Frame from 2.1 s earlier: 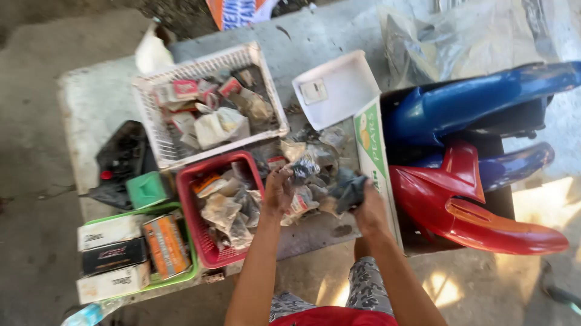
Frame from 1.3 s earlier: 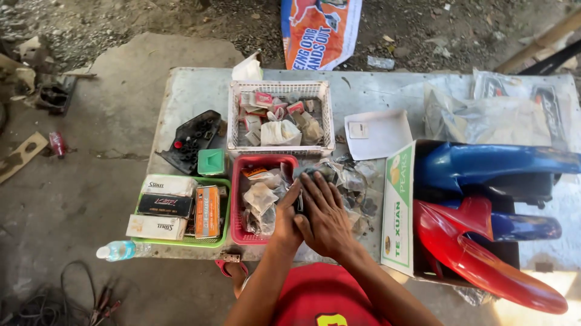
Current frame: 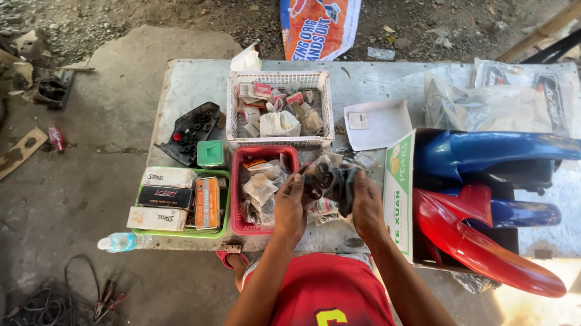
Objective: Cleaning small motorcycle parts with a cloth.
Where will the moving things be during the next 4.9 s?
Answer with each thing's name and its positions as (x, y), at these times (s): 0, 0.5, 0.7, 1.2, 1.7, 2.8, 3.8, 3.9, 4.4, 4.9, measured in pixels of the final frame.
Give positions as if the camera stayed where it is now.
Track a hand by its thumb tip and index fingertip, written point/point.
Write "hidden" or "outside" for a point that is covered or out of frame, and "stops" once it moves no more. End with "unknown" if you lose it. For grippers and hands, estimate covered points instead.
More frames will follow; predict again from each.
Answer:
dark blue-grey cloth: (343, 186) (318, 207) (371, 169) (295, 202) (302, 167) (351, 167) (338, 175) (339, 175) (337, 180) (356, 176)
clear packet of dark parts with red label: (317, 179) (300, 182) (299, 183) (307, 173) (305, 190) (307, 186) (325, 200) (328, 200) (328, 201) (334, 205)
left hand: (297, 177)/(304, 167) (277, 172)/(303, 163) (279, 177)/(299, 170) (282, 188)/(294, 183) (292, 184)/(303, 172) (300, 185)/(299, 174) (335, 202)/(334, 190) (336, 205)/(335, 194) (337, 206)/(335, 195) (337, 211)/(336, 200)
right hand: (364, 165)/(340, 186) (312, 210)/(303, 195) (381, 161)/(366, 160) (301, 229)/(294, 192) (304, 200)/(302, 165) (368, 160)/(349, 151) (328, 188)/(328, 165) (337, 178)/(335, 181) (333, 183)/(334, 187) (368, 149)/(362, 184)

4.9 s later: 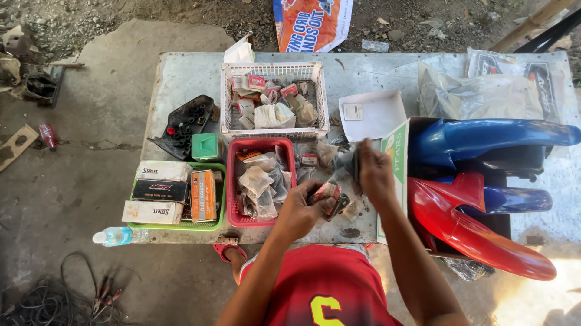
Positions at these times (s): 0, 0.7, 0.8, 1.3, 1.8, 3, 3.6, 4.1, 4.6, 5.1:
dark blue-grey cloth: (351, 164) (339, 173) (339, 171) (344, 171) (347, 178) (347, 180) (340, 185) (296, 199) (301, 200) (329, 195)
clear packet of dark parts with red label: (330, 194) (326, 193) (323, 191) (327, 188) (330, 184) (326, 183) (310, 174) (270, 191) (255, 182) (255, 182)
left hand: (334, 199)/(333, 190) (332, 199)/(332, 188) (331, 196)/(330, 185) (337, 194)/(334, 184) (335, 191)/(333, 184) (333, 189)/(324, 187) (316, 176)/(308, 178) (280, 200)/(271, 195) (276, 201)/(271, 198) (301, 195)/(299, 194)
right hand: (363, 137)/(358, 172) (331, 169)/(334, 183) (329, 176)/(333, 184) (338, 167)/(336, 186) (348, 160)/(346, 180) (341, 171)/(334, 186) (330, 182)/(330, 193) (293, 199)/(293, 204) (301, 199)/(299, 200) (327, 194)/(328, 195)

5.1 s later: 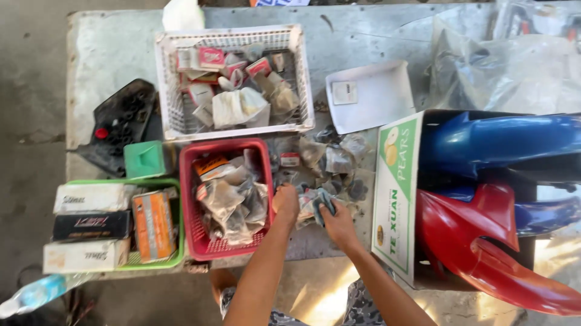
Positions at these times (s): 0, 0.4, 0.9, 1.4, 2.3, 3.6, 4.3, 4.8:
dark blue-grey cloth: (322, 206) (344, 199) (301, 218) (309, 204) (356, 241) (318, 264) (391, 210) (337, 262)
dusty beige plastic parts packet: (303, 201) (305, 179) (300, 160) (304, 173) (313, 201) (307, 221) (302, 208) (300, 216)
left hand: (287, 193)/(285, 189) (308, 192)/(299, 193) (281, 199)/(293, 185) (299, 222)/(316, 223) (337, 273)/(332, 262) (332, 321)/(316, 273) (302, 278)/(292, 256) (324, 285)/(332, 284)
right hand: (320, 206)/(320, 204) (344, 205)/(341, 199) (288, 270)/(282, 232) (321, 240)/(313, 201) (348, 221)/(345, 257) (321, 239)/(336, 261) (434, 177)/(404, 183) (326, 254)/(338, 277)

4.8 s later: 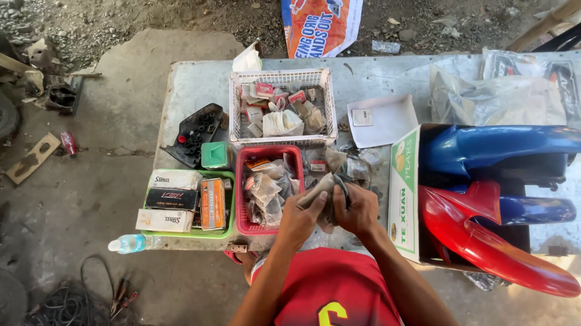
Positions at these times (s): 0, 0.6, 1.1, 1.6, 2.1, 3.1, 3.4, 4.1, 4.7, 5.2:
dark blue-grey cloth: (340, 192) (346, 207) (329, 202) (328, 223) (353, 264) (333, 201) (349, 167) (350, 167) (413, 137) (330, 188)
dusty beige plastic parts packet: (319, 194) (290, 178) (312, 193) (307, 208) (322, 231) (275, 203) stops
crinkled dusty packet with red-white label: hidden (327, 203) (327, 203) (327, 203) (327, 203) (327, 203) (327, 203) (331, 178) (343, 182) (308, 181)
left hand: (331, 194)/(336, 194) (280, 170)/(287, 172) (312, 195)/(314, 190) (313, 215)/(316, 210) (331, 257)/(333, 248) (326, 203)/(325, 197) (330, 176)/(327, 177) (319, 169)/(327, 172) (323, 164)/(342, 150) (292, 167)/(310, 162)
right hand: (333, 184)/(342, 205) (366, 189)/(340, 188) (321, 199)/(323, 199) (324, 219)/(327, 215) (346, 256)/(350, 267) (329, 207)/(331, 216) (345, 173)/(345, 181) (350, 174)/(350, 182) (393, 150)/(397, 139) (334, 185)/(328, 161)

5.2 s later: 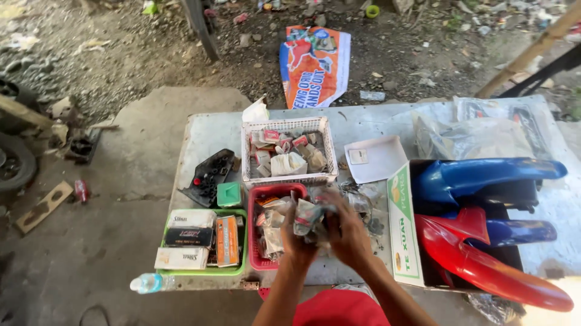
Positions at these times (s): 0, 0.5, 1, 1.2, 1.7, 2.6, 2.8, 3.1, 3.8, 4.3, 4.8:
dark blue-grey cloth: (325, 220) (338, 264) (351, 250) (374, 264) (381, 249) (349, 237) (351, 223) (355, 228) (419, 204) (355, 213) (344, 223)
crinkled dusty packet with red-white label: (306, 216) (326, 224) (348, 225) (339, 220) (359, 223) (346, 218) (341, 221) (344, 211) (352, 213) (341, 205) (328, 213)
left hand: (292, 205)/(307, 200) (310, 211)/(329, 208) (337, 222)/(342, 212) (328, 216)/(331, 218) (352, 219)/(342, 213) (325, 205)/(342, 213) (340, 205)/(354, 208) (323, 202)/(350, 202) (348, 206)/(348, 207) (353, 221)/(346, 206) (341, 227)/(330, 221)
right hand: (328, 217)/(321, 198) (353, 254)/(344, 262) (369, 265)/(353, 244) (385, 243)/(368, 250) (373, 231)/(367, 234) (352, 255)/(344, 238) (351, 237)/(347, 221) (354, 251)/(346, 228) (453, 198)/(425, 186) (362, 216)/(358, 216) (347, 222)/(344, 228)

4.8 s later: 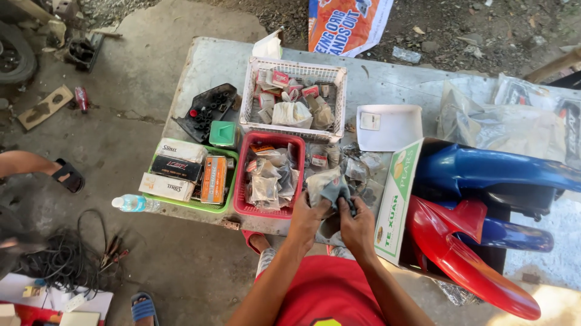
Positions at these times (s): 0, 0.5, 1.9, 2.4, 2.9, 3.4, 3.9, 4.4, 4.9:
dark blue-grey cloth: (337, 197) (307, 198) (339, 200) (374, 177) (323, 172) (324, 175) (319, 191) (315, 206) (331, 209)
crinkled dusty packet with red-white label: (322, 184) (271, 181) (291, 181) stops
small clear packet with white and red label: hidden (321, 187) (329, 190) (319, 182) (308, 184) hidden hidden hidden hidden
left hand: (332, 201)/(323, 192) (279, 188)/(258, 185) (325, 193)/(326, 193) (309, 170)/(320, 165) (312, 171)/(323, 169) (317, 170)/(325, 173) (321, 169)/(329, 168) (320, 171)/(330, 169) (324, 182)/(339, 177)
right hand: (340, 197)/(336, 203) (315, 195)/(315, 196) (338, 204)/(337, 203) (375, 179)/(373, 176) (312, 192)/(319, 175) (320, 186)/(325, 174) (317, 197)/(323, 185) (321, 212)/(320, 197) (333, 224)/(333, 200)

